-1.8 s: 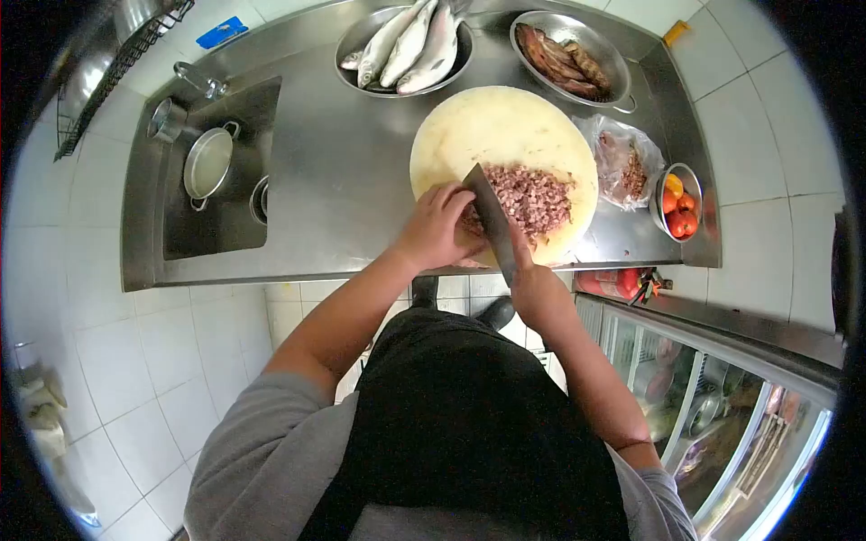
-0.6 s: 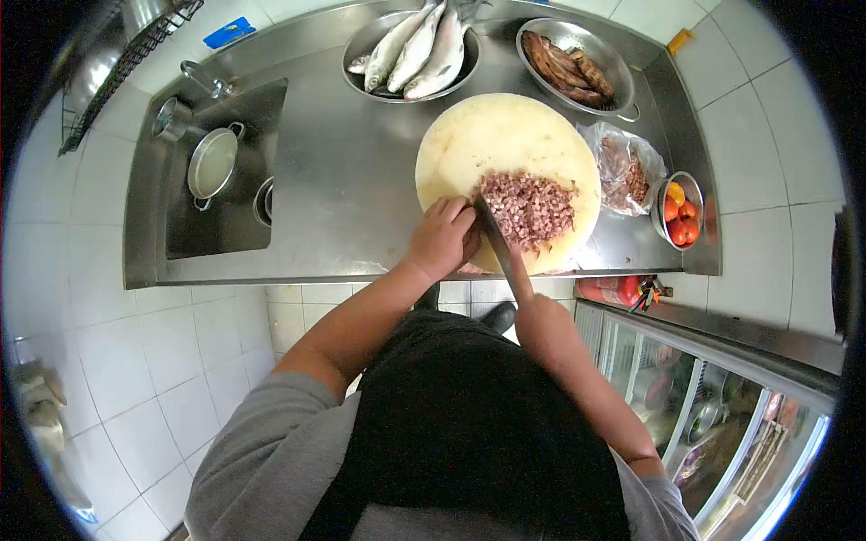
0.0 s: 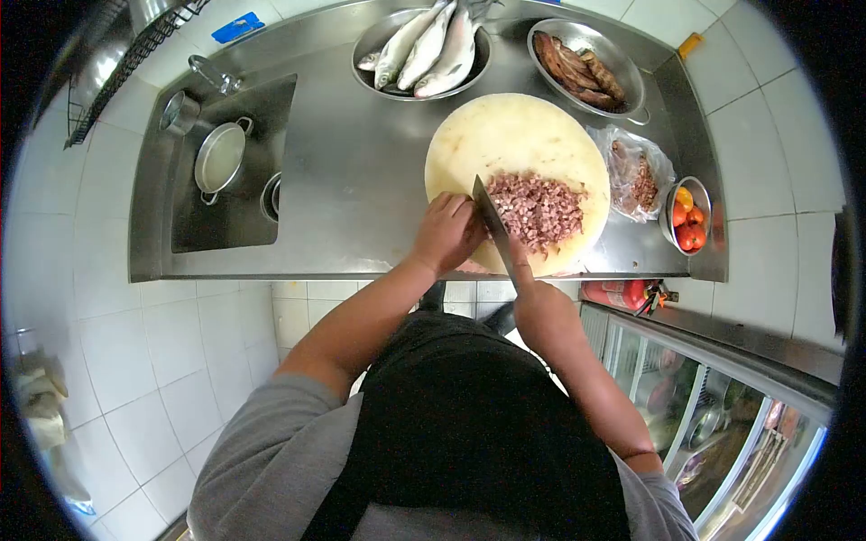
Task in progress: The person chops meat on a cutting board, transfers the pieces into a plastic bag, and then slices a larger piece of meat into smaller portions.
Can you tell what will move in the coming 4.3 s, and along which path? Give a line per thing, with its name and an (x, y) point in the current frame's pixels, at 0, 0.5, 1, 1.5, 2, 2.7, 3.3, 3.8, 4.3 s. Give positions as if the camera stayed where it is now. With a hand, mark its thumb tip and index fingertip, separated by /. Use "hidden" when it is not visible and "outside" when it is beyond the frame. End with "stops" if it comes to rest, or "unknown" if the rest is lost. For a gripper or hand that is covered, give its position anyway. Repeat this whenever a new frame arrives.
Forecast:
steel cleaver: (497, 230) (502, 237) (493, 231) (497, 232) (500, 238) (491, 244) (487, 241) (517, 217) (566, 224)
left hand: (480, 229)/(473, 209) (475, 223)/(473, 207) (469, 225)/(467, 210) (464, 238)/(462, 221) (468, 242)/(464, 229) (467, 244)/(462, 232) (460, 242)/(456, 230) (456, 237)/(450, 231) (478, 209)/(477, 202)
right hand: (527, 298)/(522, 236) (534, 298)/(531, 242) (525, 287)/(519, 230) (530, 295)/(526, 238) (534, 303)/(527, 247) (527, 301)/(524, 246) (526, 302)/(520, 246) (545, 288)/(550, 234) (602, 282)/(600, 257)

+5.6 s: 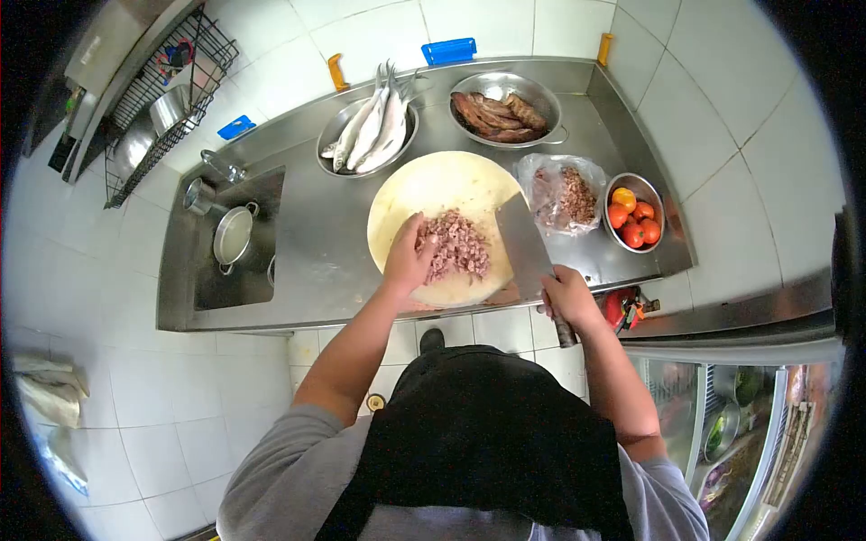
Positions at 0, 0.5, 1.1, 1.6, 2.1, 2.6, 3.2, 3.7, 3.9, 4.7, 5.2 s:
steel cleaver: (525, 250) (528, 261) (517, 267) (516, 266) (455, 267) (432, 273) (420, 282) (433, 277) (451, 267) (509, 278) (460, 274)
pile of diced meat: (455, 245) (469, 255) (458, 248) (447, 251) (435, 249) (453, 245) (448, 246) (448, 246) (442, 246) (455, 246) (446, 236)
left hand: (433, 237)/(419, 216) (471, 245)/(471, 227) (443, 245)/(446, 236) (452, 218)/(452, 216) (381, 231)/(379, 229) (406, 269)/(403, 265) (405, 273)/(399, 265) (404, 268)/(401, 264) (392, 243)/(390, 241) (458, 276)/(435, 217) (471, 245)/(470, 221)
right hand: (539, 275)/(542, 289) (541, 292)/(541, 298) (527, 302)/(527, 305) (521, 304)/(522, 308) (479, 315)/(489, 314) (457, 313)/(466, 313) (453, 328)/(456, 322) (469, 325)/(470, 314) (494, 320)/(488, 295) (516, 315)/(518, 322) (455, 291)/(462, 299)

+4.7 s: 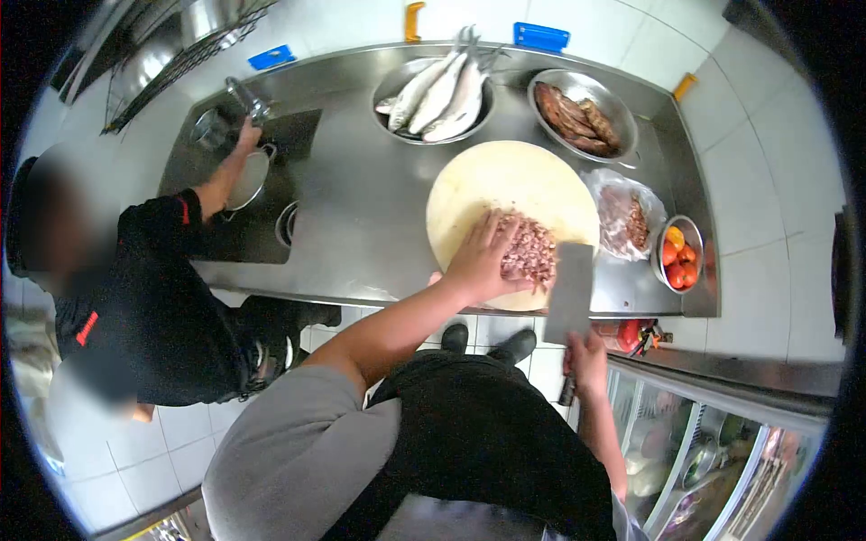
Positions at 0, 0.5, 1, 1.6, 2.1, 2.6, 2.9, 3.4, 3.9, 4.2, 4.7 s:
steel cleaver: (570, 295) (547, 281) (611, 275) (687, 249) (691, 247) (701, 234) (681, 239) (686, 234) (702, 236) (707, 243) (695, 237)
pile of diced meat: (525, 250) (514, 237) (572, 233) (597, 224) (611, 219) (627, 209) stops
left hand: (528, 285)/(516, 217) (545, 255)/(548, 230) (594, 242)/(596, 225) (655, 228)/(647, 222) (634, 209)/(630, 199) (605, 209)/(613, 197) (594, 195)/(599, 192) (599, 199)/(598, 201) (611, 216)/(614, 213) (595, 241)/(591, 235) (629, 243)/(637, 237)
right hand: (570, 333)/(569, 339) (517, 299)/(520, 307) (560, 290)/(559, 299) (648, 250)/(646, 254) (647, 279)/(642, 276) (657, 282)/(657, 279) (647, 280)/(644, 275) (650, 275)/(650, 273) (670, 282)/(669, 281) (673, 287)/(669, 287) (659, 276)/(655, 277)

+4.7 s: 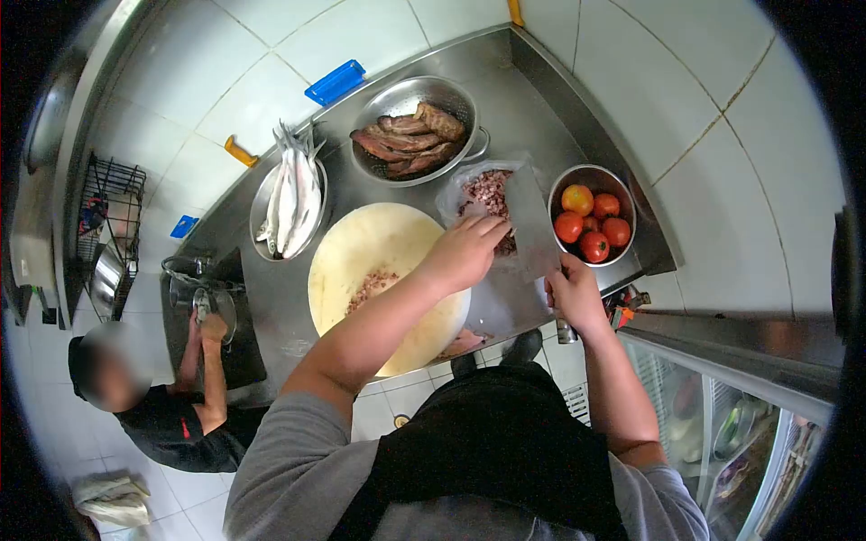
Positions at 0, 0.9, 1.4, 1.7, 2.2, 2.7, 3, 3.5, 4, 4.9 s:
steel cleaver: (532, 227) (425, 316) (384, 290) (384, 290) (384, 290) (384, 290) (384, 290) (384, 290) (385, 289) (378, 312)
pile of diced meat: (489, 197) (489, 197) (489, 197) (489, 197) (489, 197) (489, 197) (489, 197) (489, 197) (489, 197) (387, 301)
clear plastic bag of diced meat: (484, 203) (501, 223) (473, 217) (490, 223) (501, 211) (496, 213) stops
left hand: (492, 255)/(503, 239) (484, 192)/(494, 167) (427, 220)/(419, 210) (428, 200)/(432, 199) (444, 202)/(436, 196) (431, 187)/(428, 196) (441, 199)/(438, 198) (474, 199)/(479, 187) (351, 233)/(357, 225) (385, 338)/(348, 286)
right hand: (549, 272)/(545, 274) (471, 357)/(458, 323) (490, 216)/(494, 204) (458, 200)/(441, 178) (480, 171)/(491, 168) (473, 188)/(480, 188) (465, 168)/(467, 165) (527, 211)/(521, 211) (454, 331)/(449, 307) (459, 339)/(467, 338)

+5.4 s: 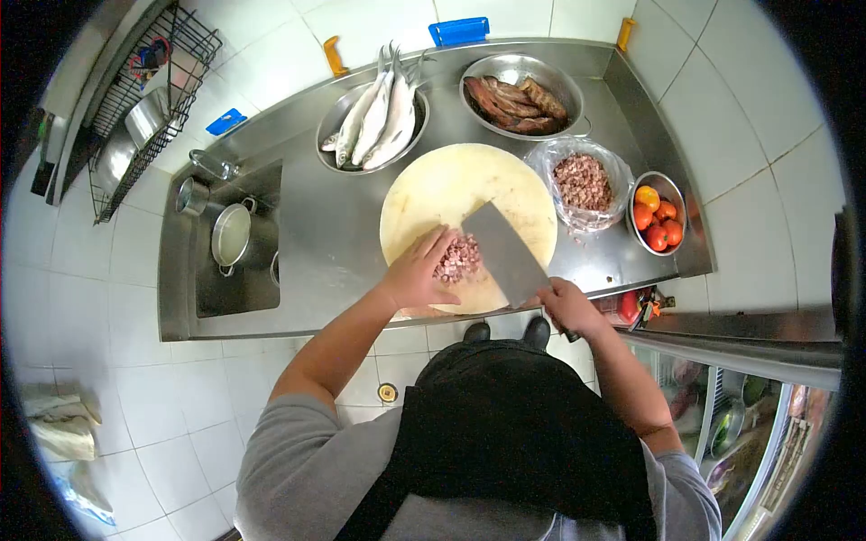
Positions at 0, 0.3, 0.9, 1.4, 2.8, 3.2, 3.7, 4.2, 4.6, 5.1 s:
steel cleaver: (506, 256) (530, 249) (473, 275) (480, 277) (700, 256) (669, 244) (548, 260) (497, 267) (494, 274) (517, 261)
pile of diced meat: (459, 258) (462, 256) (458, 258) (445, 244) (584, 182) stops
large chunk of cured meat: (543, 97) (543, 97) (543, 97) (543, 97) (550, 92) (494, 97) (472, 228) (474, 259) (472, 267) (476, 256)
left hand: (456, 298)/(451, 232) (471, 282)/(462, 218) (476, 273)/(449, 226) (464, 239)/(457, 224) (557, 104)/(558, 96) (485, 67)/(480, 57) (466, 262)/(454, 250) (461, 273)/(459, 264) (483, 263)/(484, 259) (471, 262)/(467, 256)
right hand: (537, 290)/(544, 300) (554, 291)/(558, 303) (484, 317)/(492, 324) (462, 309)/(461, 317) (675, 329)/(674, 341) (652, 316)/(653, 331) (567, 312)/(570, 298) (539, 330)/(532, 299) (530, 336)/(523, 303) (545, 323)/(545, 315)

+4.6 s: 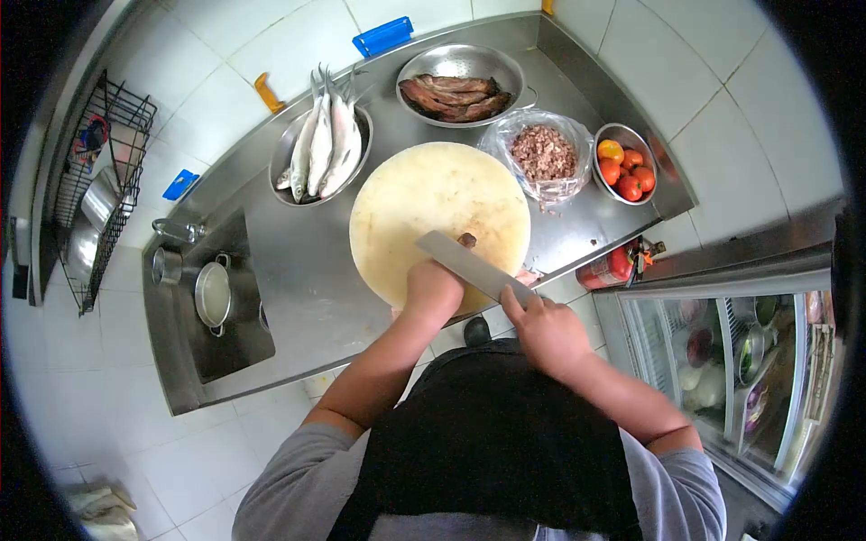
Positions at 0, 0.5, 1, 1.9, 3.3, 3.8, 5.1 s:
steel cleaver: (472, 269) (485, 254) (508, 268) (492, 202) (500, 206) (520, 222) (533, 214)
large chunk of cured meat: (452, 266) (453, 255) (426, 260) (411, 269) (411, 269) (418, 239) (463, 261)
small end piece of cured meat: hidden hidden (464, 225) hidden (391, 369) hidden hidden
left hand: (461, 260)/(461, 256) (449, 262)/(444, 258) (433, 238)/(427, 231) (249, 380)/(234, 381) (389, 360)/(379, 352) (409, 255)/(419, 247) (445, 252)/(456, 244)
right hand: (528, 321)/(511, 289) (540, 304)/(537, 295) (550, 315)/(557, 313) (523, 226)/(528, 220) (536, 233)/(541, 223) (566, 250)/(565, 244) (554, 254)/(563, 251)

